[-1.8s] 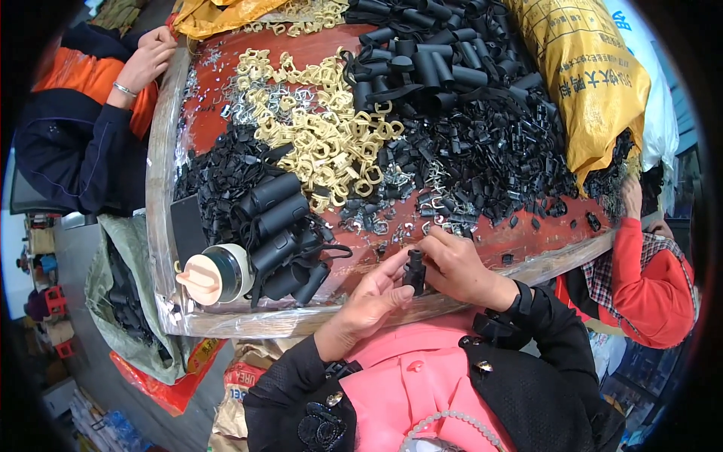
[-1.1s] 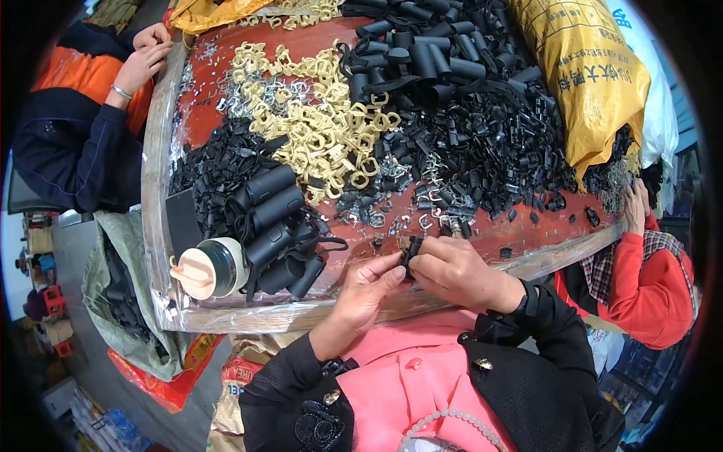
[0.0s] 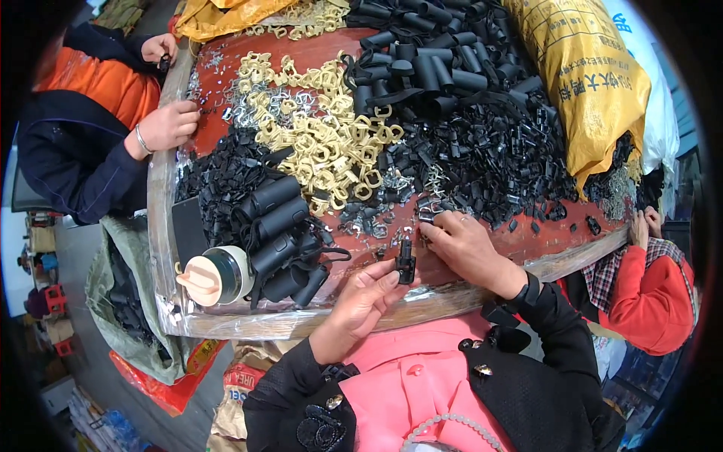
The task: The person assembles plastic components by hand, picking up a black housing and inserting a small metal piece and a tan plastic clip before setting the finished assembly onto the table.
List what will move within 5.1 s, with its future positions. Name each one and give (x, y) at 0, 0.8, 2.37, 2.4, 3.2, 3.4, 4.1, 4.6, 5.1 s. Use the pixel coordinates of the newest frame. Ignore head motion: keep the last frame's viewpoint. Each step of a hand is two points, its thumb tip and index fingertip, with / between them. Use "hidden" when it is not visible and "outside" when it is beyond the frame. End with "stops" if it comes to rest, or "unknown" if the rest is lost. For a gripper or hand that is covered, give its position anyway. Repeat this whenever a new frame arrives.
black plastic housing: (406, 262) (405, 254) (404, 257) (404, 257) (410, 259) (407, 260) (390, 266) (391, 252) (391, 235)
tan plastic clip: hidden hidden hidden hidden hidden hidden hidden (415, 209) (409, 236)
left hand: (396, 275)/(408, 261) (394, 267)/(404, 255) (389, 269)/(401, 253) (390, 270)/(402, 254) (399, 273)/(412, 257) (398, 277)/(409, 260) (380, 278)/(392, 265) (383, 265)/(394, 252) (382, 249)/(390, 231)
right hand: (436, 242)/(431, 229) (428, 242)/(429, 236) (420, 260)/(423, 256) (420, 263)/(422, 259) (423, 272)/(422, 267) (422, 277)/(419, 272) (389, 179)/(390, 173) (422, 219)/(430, 219) (418, 244)/(408, 221)

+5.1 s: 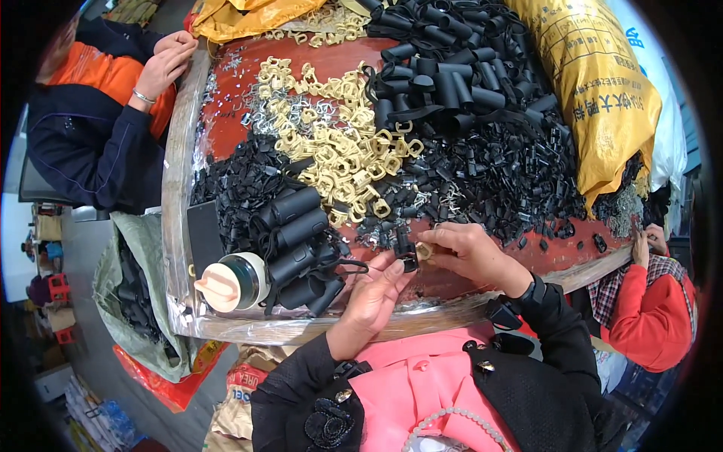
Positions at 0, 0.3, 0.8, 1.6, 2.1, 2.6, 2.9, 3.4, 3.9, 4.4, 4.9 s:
black plastic housing: (406, 250) (406, 251) (423, 253) (407, 256) (410, 258) (405, 251) (412, 256) (419, 274) (413, 270) (415, 258) (415, 251)
tan plastic clip: (424, 251) (425, 248) (430, 248) (437, 248) (434, 262) (450, 248) (453, 250) (422, 289) (412, 277) (417, 267) (418, 260)
tan plastic clip: hidden hidden hidden (429, 249) (427, 264) (431, 223) stops
small black plastic button: hidden hidden hidden hidden hidden hidden hidden hidden (457, 259) (442, 268) (431, 272)
left hand: (397, 262)/(404, 245) (396, 265)/(405, 247) (417, 271)/(420, 248) (402, 269)/(410, 246) (402, 273)/(412, 255) (394, 264)/(402, 244) (406, 271)/(415, 255) (410, 289)/(419, 275) (408, 279)/(413, 268) (410, 271)/(414, 258) (413, 267)/(415, 250)
right hand: (432, 259)/(423, 236) (432, 254)/(420, 230) (432, 258)/(426, 242) (428, 264)/(423, 242) (433, 272)/(426, 256) (449, 251)/(441, 234) (459, 247)/(446, 238) (427, 289)/(424, 273) (463, 268)/(471, 256) (449, 267)/(448, 276) (437, 270)/(433, 282)

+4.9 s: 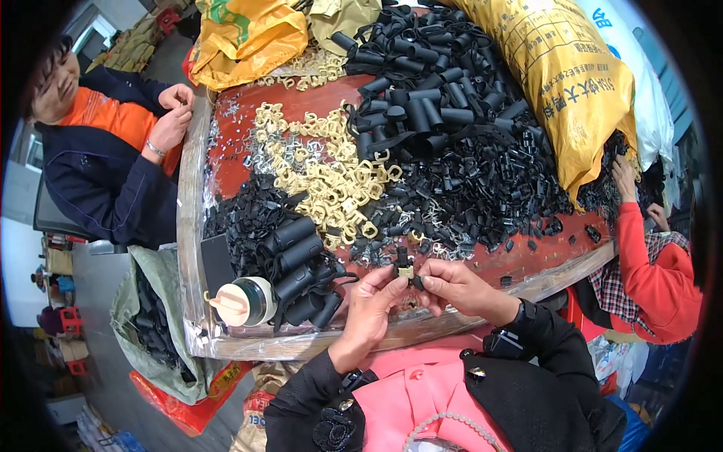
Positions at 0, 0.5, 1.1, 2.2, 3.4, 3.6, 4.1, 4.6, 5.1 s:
black plastic housing: (403, 266) (409, 270) (419, 279) (389, 275) (394, 281) (388, 279) hidden hidden hidden
tan plastic clip: (407, 273) (410, 278) hidden (381, 276) hidden hidden hidden hidden hidden
black cylindrical shell with strap: hidden hidden hidden (421, 278) (422, 284) (418, 285) (414, 299) (404, 288) hidden
left hand: (402, 280)/(404, 265) (404, 283)/(404, 270) (412, 282)/(425, 274) (382, 279)/(388, 260) (403, 293)/(378, 249) (397, 291)/(370, 243) (402, 296)/(380, 240) (383, 284)/(379, 248) (346, 291)/(334, 260)
right hand: (423, 280)/(422, 292) (422, 284)/(422, 281) (425, 281)/(427, 272) (431, 287)/(416, 256) (412, 300)/(411, 259) (414, 317)/(403, 259) (422, 342)/(382, 272) (391, 308)/(375, 275) (406, 280)/(399, 249)

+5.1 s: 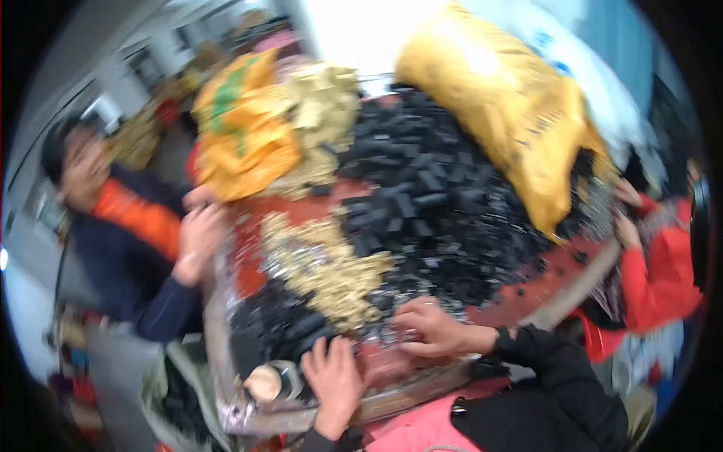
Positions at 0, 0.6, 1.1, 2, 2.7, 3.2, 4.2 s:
black plastic housing: hidden hidden hidden (433, 318) (400, 360) (397, 362) (392, 365)
left hand: (358, 365)/(344, 341) (363, 372)/(335, 340) (416, 294)/(407, 274) (422, 304)/(430, 299) (411, 361)/(406, 357) (404, 380)/(406, 364) (410, 366)/(408, 361)
right hand: (406, 348)/(395, 324) (424, 322)/(418, 311) (436, 246)/(432, 229) (441, 319)/(433, 299) (435, 336)/(436, 333) (441, 325)/(439, 320) (425, 355)/(421, 349)

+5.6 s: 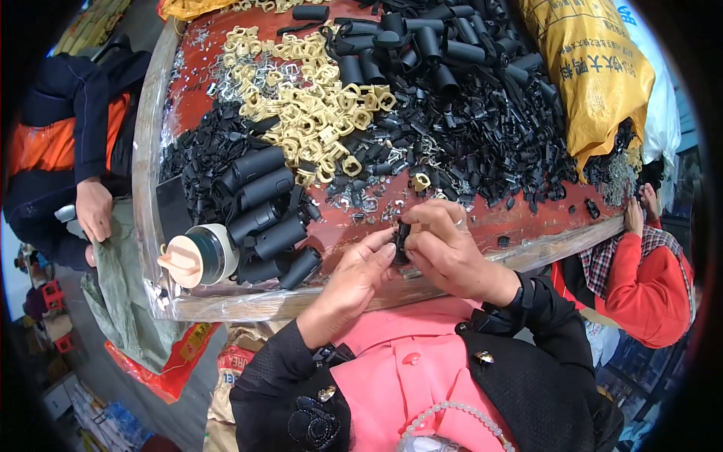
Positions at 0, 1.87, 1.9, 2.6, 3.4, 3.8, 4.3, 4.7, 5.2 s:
black plastic housing: (402, 242) (381, 227) (376, 226) (387, 240) (386, 239) (388, 240) stops
left hand: (392, 243)/(405, 229) (371, 241)/(383, 221) (372, 241)/(384, 221) (373, 250)/(392, 234) (375, 254)/(390, 240) (381, 256)/(391, 241) stops
right hand: (414, 249)/(417, 244) (408, 218)/(408, 223) (405, 222)/(405, 224) (407, 239)/(412, 247) (400, 247)/(408, 243) (401, 258)/(409, 254) (411, 264)/(408, 256) (407, 260)/(408, 259) (407, 251)/(411, 246)

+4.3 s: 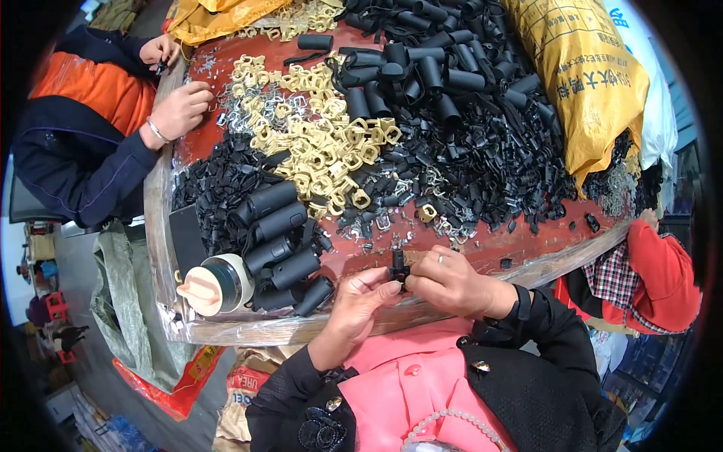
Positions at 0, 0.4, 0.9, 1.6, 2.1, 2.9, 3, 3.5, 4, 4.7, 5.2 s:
tan plastic clip: (427, 212) (427, 212) (427, 212) (427, 212) (419, 275) (395, 277) (386, 275) (387, 275) (392, 266) (394, 263) (407, 271)
black plastic housing: (399, 269) (398, 266) (401, 268) (397, 267) (410, 270) (395, 269) (386, 267) (385, 265) (389, 256) (393, 253) (411, 262)
small black plastic button: hidden hidden hidden hidden hidden hidden hidden hidden (414, 232) (404, 260) hidden
left hand: (394, 285)/(398, 268) (394, 283)/(396, 265) (390, 282)/(401, 268) (392, 281)/(400, 267) (400, 281)/(408, 268) (389, 278)/(395, 272) (382, 275)/(389, 269) (380, 276)/(386, 267) (386, 270)/(389, 257) (390, 267)/(389, 252) (403, 277)/(410, 263)
right hand: (418, 290)/(415, 284) (415, 286)/(415, 286) (414, 279)/(418, 275) (431, 228)/(438, 225) (426, 271)/(430, 267) (452, 205)/(453, 194) (454, 207)/(454, 197) (427, 220)/(421, 206) (420, 232)/(407, 232) (409, 267)/(407, 251) (410, 284)/(417, 265)

